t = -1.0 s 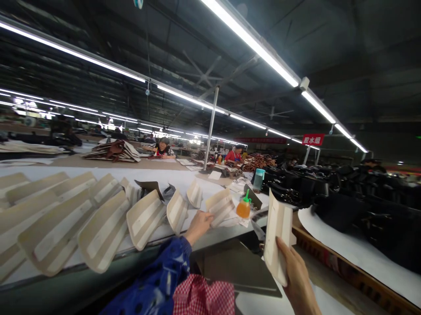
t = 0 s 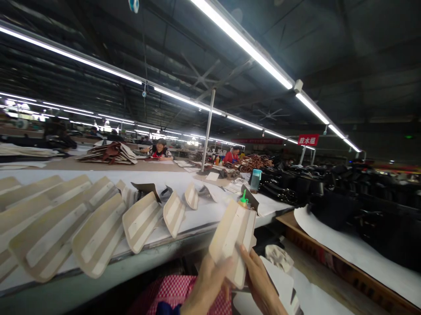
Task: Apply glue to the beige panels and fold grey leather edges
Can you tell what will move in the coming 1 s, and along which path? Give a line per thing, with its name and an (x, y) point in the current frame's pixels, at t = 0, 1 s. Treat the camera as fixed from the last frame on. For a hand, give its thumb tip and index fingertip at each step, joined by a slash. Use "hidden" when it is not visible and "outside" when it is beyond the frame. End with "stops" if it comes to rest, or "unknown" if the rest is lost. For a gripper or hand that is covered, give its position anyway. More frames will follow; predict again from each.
beige panel with pale stripes: (234, 241) (205, 211)
left hand: (230, 256)/(232, 254) (205, 247)/(205, 232)
right hand: (240, 244)/(232, 246) (247, 280)/(244, 266)

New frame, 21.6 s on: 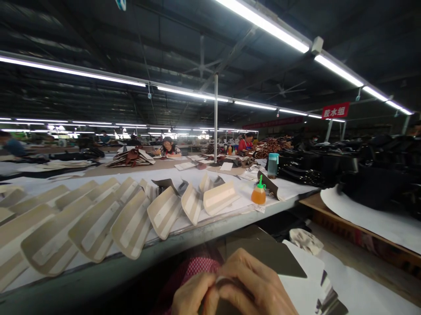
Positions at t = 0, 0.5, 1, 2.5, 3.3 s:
grey leather piece: (225, 299) (234, 283) (224, 275) (204, 272) (204, 281)
right hand: (223, 281)/(218, 285) (255, 232)/(257, 245) (254, 227)/(258, 246) (241, 254)/(247, 261) unknown

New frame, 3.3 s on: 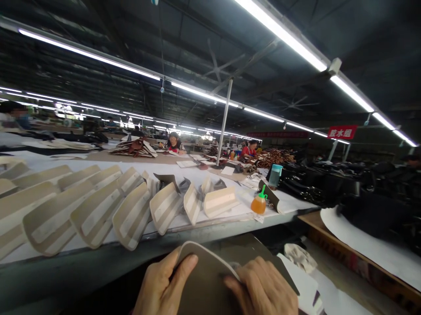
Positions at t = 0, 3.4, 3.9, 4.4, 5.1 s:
grey leather piece: (205, 283) (246, 288) (238, 289) (247, 293) (223, 287)

